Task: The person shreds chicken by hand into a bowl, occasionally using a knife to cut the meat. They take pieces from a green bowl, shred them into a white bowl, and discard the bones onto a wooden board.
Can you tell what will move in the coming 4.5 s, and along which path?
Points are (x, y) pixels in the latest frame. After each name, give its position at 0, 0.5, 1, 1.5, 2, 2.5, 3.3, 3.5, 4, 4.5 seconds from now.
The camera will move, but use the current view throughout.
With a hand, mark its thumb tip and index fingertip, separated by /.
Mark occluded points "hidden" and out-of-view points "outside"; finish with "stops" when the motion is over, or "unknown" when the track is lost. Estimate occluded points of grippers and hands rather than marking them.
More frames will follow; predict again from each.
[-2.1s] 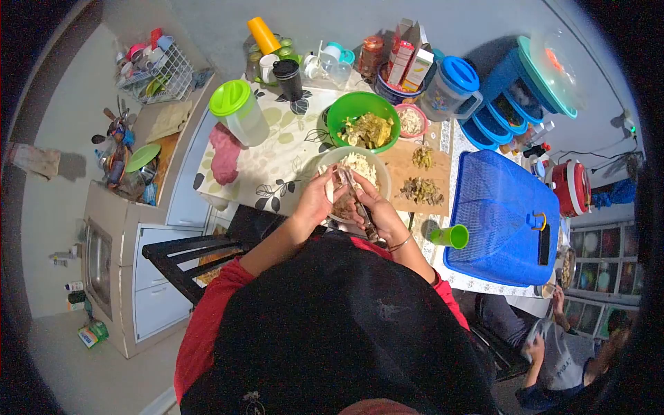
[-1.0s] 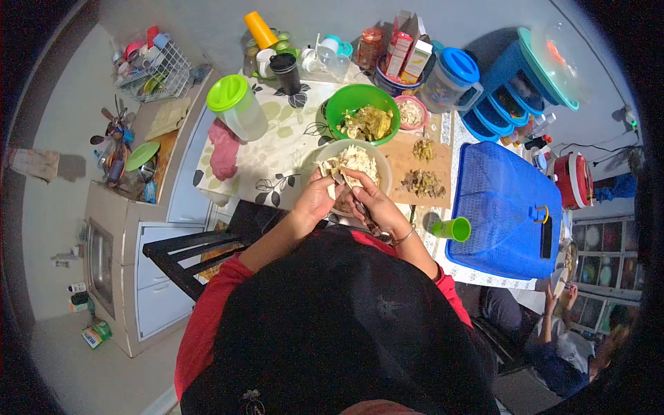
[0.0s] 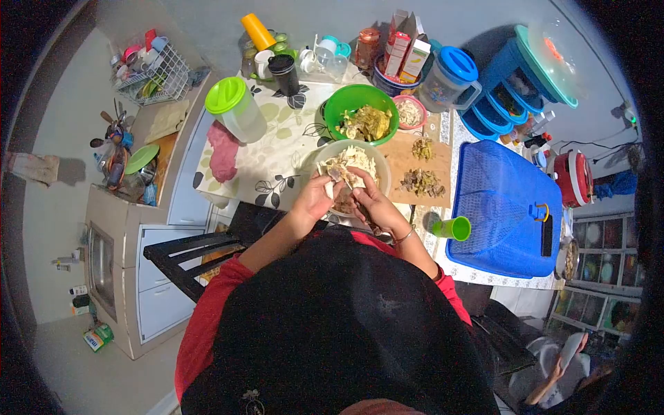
small knife with dark handle: (360, 207) (363, 210) (406, 201) (387, 207) (363, 206) (362, 204) (353, 207) (354, 205) (360, 206) (365, 201)
piece of cooked chicken: (334, 174) (333, 174) (347, 183) (348, 181) (336, 180) stops
chicken bone scrap: (348, 176) (350, 179) (405, 183) hidden hidden hidden hidden hidden hidden hidden
left hand: (330, 176)/(333, 166) (341, 178)/(339, 170) (346, 176)/(353, 173) (347, 177)/(354, 174) (340, 176)/(345, 173) (332, 173)/(337, 171) stops
right hand: (355, 191)/(348, 173) (357, 192)/(350, 178) (404, 197)/(409, 184) (383, 185)/(378, 174) (357, 188)/(351, 173) (355, 184)/(348, 171) (346, 189)/(340, 178) (346, 187)/(339, 174) (350, 188)/(343, 177) (353, 183)/(345, 172)

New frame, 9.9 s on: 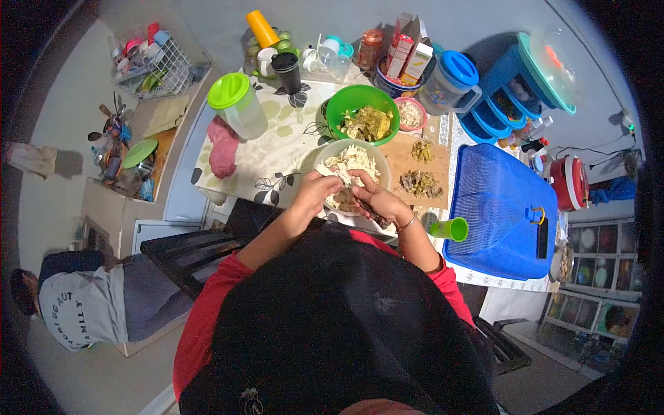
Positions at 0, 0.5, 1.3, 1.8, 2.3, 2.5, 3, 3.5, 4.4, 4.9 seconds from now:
small knife with dark handle: (364, 205) (367, 205) (364, 202) (368, 195) (367, 196) (362, 198) (365, 198) (365, 205) (365, 194) (363, 191)
right hand: (354, 189)/(347, 179) (359, 185)/(353, 176) (357, 182)/(349, 172) (360, 176)/(353, 166) (354, 177)/(347, 168) (352, 181)/(344, 173) (354, 180)/(347, 171) (354, 183)/(347, 174) (354, 175)/(349, 167) (351, 171)/(348, 161)

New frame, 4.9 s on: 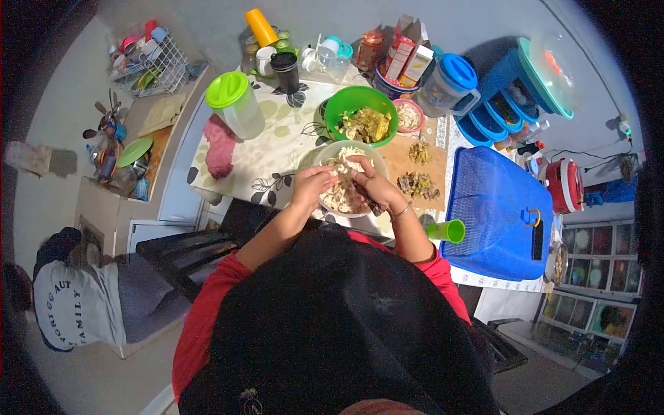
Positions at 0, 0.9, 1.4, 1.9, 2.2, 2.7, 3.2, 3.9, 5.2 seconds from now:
small knife with dark handle: (362, 193) (370, 182) (383, 186) (387, 185) (390, 175) (378, 187) (375, 202) (370, 211) (367, 204)
strip of white chicken meat: hidden hidden (356, 134) (357, 120) (372, 113) (360, 161) (344, 178) (344, 182) (340, 178)
left hand: (330, 174)/(331, 169) (347, 134)/(354, 131) (353, 130)/(348, 127) (358, 117)/(358, 116) (374, 114)/(377, 111) (355, 160)/(357, 149) (343, 172)/(350, 168) (344, 178)/(346, 175) (341, 180)/(343, 173)
right hand: (351, 173)/(347, 163) (372, 192)/(373, 183) (385, 196)/(386, 188) (390, 190)/(388, 185) (392, 178)/(389, 172) (373, 168)/(365, 156) (365, 185)/(357, 172) (360, 194)/(352, 182) (357, 188)/(352, 178)

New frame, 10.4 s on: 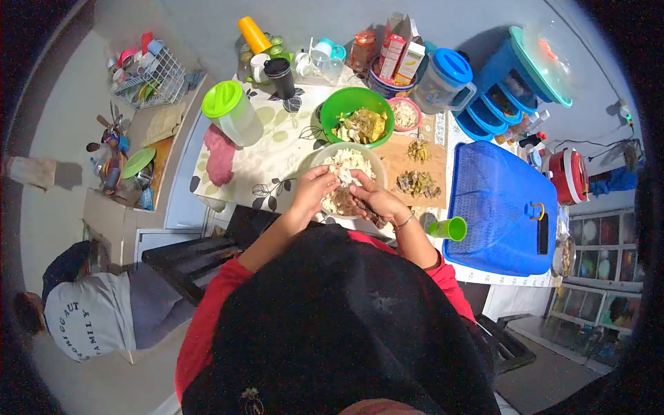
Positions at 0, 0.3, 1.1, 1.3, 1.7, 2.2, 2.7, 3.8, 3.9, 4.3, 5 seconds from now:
small knife with dark handle: (361, 204) (365, 202) (364, 204) (370, 202) (366, 197) (379, 193) hidden (403, 188) (403, 187) (389, 170) (357, 202)
small brownish chicken piece: hidden hidden hidden hidden hidden hidden hidden (355, 127) (357, 125) (353, 125) (329, 169)
left hand: (335, 175)/(336, 171) (334, 176)/(333, 171) (334, 176)/(333, 172) (331, 176)/(332, 173) (333, 173)/(334, 169) (338, 190)/(337, 182) (333, 164)/(338, 156) (350, 127)/(349, 124) (352, 125)/(351, 123) (353, 118)/(359, 113) (331, 167)/(333, 162)
right hand: (352, 187)/(347, 178) (358, 182)/(357, 169) (352, 186)/(349, 178) (355, 183)/(350, 176) (354, 176)/(349, 167) (368, 177)/(367, 171) (358, 188)/(358, 180) (404, 193)/(405, 188) (403, 192)/(403, 188) (390, 171)/(385, 164) (350, 183)/(341, 170)

